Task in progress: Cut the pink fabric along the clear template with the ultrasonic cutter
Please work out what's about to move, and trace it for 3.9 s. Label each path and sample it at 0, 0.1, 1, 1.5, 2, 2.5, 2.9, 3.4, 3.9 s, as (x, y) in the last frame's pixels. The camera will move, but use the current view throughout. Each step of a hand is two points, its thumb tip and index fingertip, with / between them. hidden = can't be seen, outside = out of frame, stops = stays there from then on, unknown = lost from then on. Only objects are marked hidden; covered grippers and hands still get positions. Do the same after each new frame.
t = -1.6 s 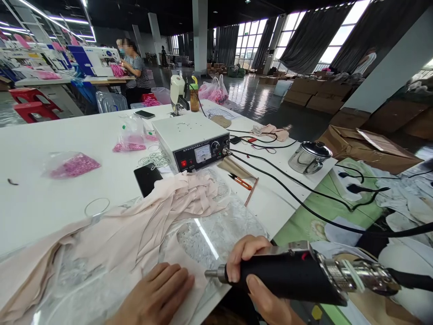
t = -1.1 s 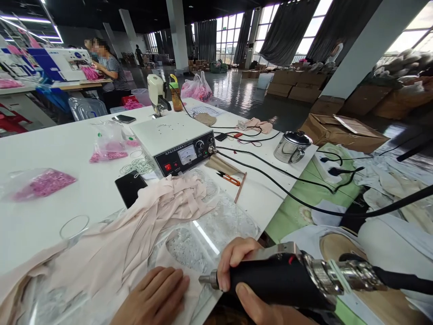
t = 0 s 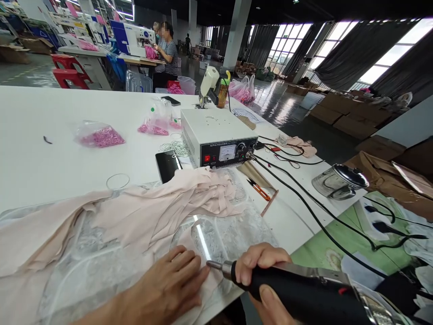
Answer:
black handheld ultrasonic cutter: (301, 293) (303, 293) (315, 301) (288, 279) (300, 297) (315, 319) (312, 306) (296, 292) (297, 291)
pale pink fabric piece: (179, 293) (181, 293) (187, 281) (183, 283) (183, 283) (185, 289) (190, 297) stops
left hand: (204, 292)/(210, 272) (205, 293)/(212, 272) (196, 287)/(205, 268) (196, 291)/(204, 269) (195, 290)/(205, 269) (185, 291)/(200, 275) (191, 294)/(203, 280) (196, 299)/(204, 280) (197, 297)/(205, 281)
right hand: (266, 281)/(261, 269) (264, 280)/(261, 270) (281, 287)/(273, 275) (252, 269)/(251, 258) unknown

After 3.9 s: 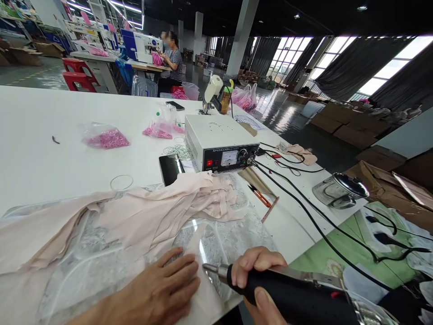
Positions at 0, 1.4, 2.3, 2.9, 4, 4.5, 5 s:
black handheld ultrasonic cutter: (298, 296) (273, 250) (268, 246) (281, 255) (284, 261) (300, 303) (300, 320)
pale pink fabric piece: (189, 300) (193, 292) (188, 291) (187, 293) (189, 295) (188, 295) (185, 294)
left hand: (197, 301)/(205, 285) (185, 289)/(201, 274) (186, 272)/(200, 257) (188, 274)/(200, 261) (187, 274)/(200, 263) (186, 273)/(199, 264) (183, 271)/(198, 270)
right hand: (262, 289)/(259, 273) (242, 237)/(244, 229) (236, 231)/(242, 224) (249, 241)/(248, 232) (244, 248)/(243, 242) (263, 292)/(258, 275) (265, 308)/(257, 292)

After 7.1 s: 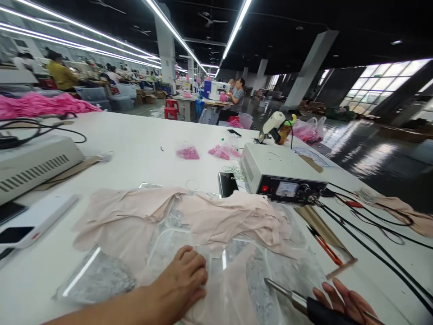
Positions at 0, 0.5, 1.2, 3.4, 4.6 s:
pale pink fabric piece: (220, 298) (218, 292) (160, 237) (142, 199) (142, 199)
pale pink fabric piece: hidden hidden hidden (190, 204) (177, 261)
left hand: (201, 286)/(200, 290) (199, 299)/(197, 310) (125, 212)/(126, 221) (181, 192)/(184, 194) (170, 249)/(168, 258)

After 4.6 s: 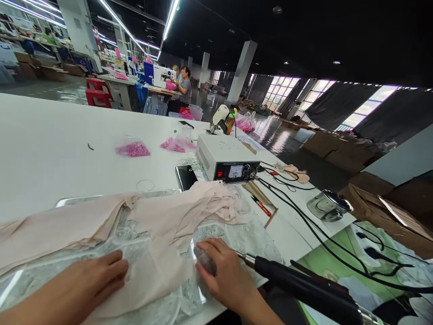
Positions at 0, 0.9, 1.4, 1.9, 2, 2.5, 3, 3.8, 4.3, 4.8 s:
black handheld ultrasonic cutter: (304, 287) (304, 287) (304, 287) (304, 287) (304, 287) (313, 278) (304, 268) (286, 250) (279, 244) (277, 242)
pale pink fabric piece: (139, 280) (137, 285) (137, 287) (149, 268) (152, 264) (154, 260) (152, 266) (150, 272) stops
left hand: (126, 271)/(125, 283) (152, 295)/(171, 286) (156, 291)/(169, 290) (180, 277)/(207, 270) (182, 276)/(208, 269) (182, 281)/(202, 273) (184, 285)/(206, 277) (178, 286)/(206, 278) stops
right hand: (202, 266)/(194, 247) (208, 262)/(202, 252) (214, 260)/(207, 250) (249, 285)/(248, 295) (256, 286)/(253, 294) (286, 276)/(292, 253) unknown

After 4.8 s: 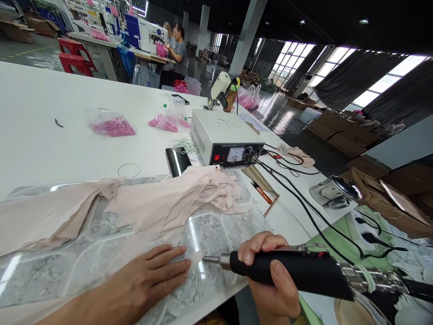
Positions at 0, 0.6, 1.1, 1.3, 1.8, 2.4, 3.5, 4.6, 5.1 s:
black handheld ultrasonic cutter: (294, 272) (296, 272) (297, 271) (293, 269) (287, 264) (288, 262) (287, 261) (280, 258) (278, 257)
left hand: (162, 284)/(195, 278) (163, 280)/(192, 274) (166, 276)/(193, 274) (167, 277)/(193, 273) (162, 277)/(191, 270) (162, 277)/(192, 268) (165, 276)/(191, 267) (161, 277)/(191, 268) (160, 277)/(190, 268)
right hand: (277, 258)/(265, 253) (278, 261)/(265, 250) (281, 260)/(269, 247) (277, 257)/(266, 244) (271, 254)/(260, 241) (272, 252)/(262, 238) (269, 251)/(258, 238) (258, 248)/(249, 237) (256, 245)/(248, 239)

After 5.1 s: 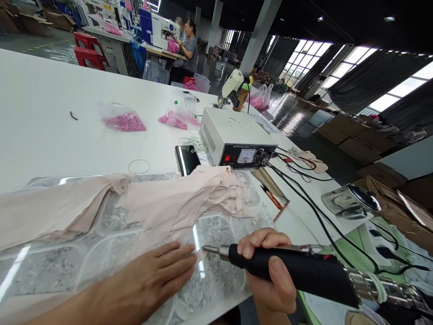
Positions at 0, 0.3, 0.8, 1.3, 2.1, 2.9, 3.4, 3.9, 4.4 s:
black handheld ultrasonic cutter: (299, 271) (301, 272) (291, 273) (289, 273) (301, 288) (311, 296) (332, 293) (331, 283) (327, 272)
pale pink fabric piece: (132, 271) (134, 268) (133, 270) (131, 273) (132, 275) (127, 284) (133, 295) (153, 280) (159, 265)
left hand: (168, 278)/(199, 270) (169, 276)/(199, 272) (168, 277)/(199, 272) (166, 279)/(198, 274) (166, 275)/(199, 276) (171, 274)/(201, 274) (173, 270)/(192, 268) (187, 268)/(204, 257) (186, 267)/(216, 253)
right hand: (275, 256)/(266, 248) (279, 259)/(268, 246) (269, 261)/(257, 249) (266, 262)/(255, 250) (280, 275)/(266, 263) (287, 280)/(274, 264) (298, 270)/(289, 258) (299, 262)/(289, 247) (293, 252)/(287, 240)

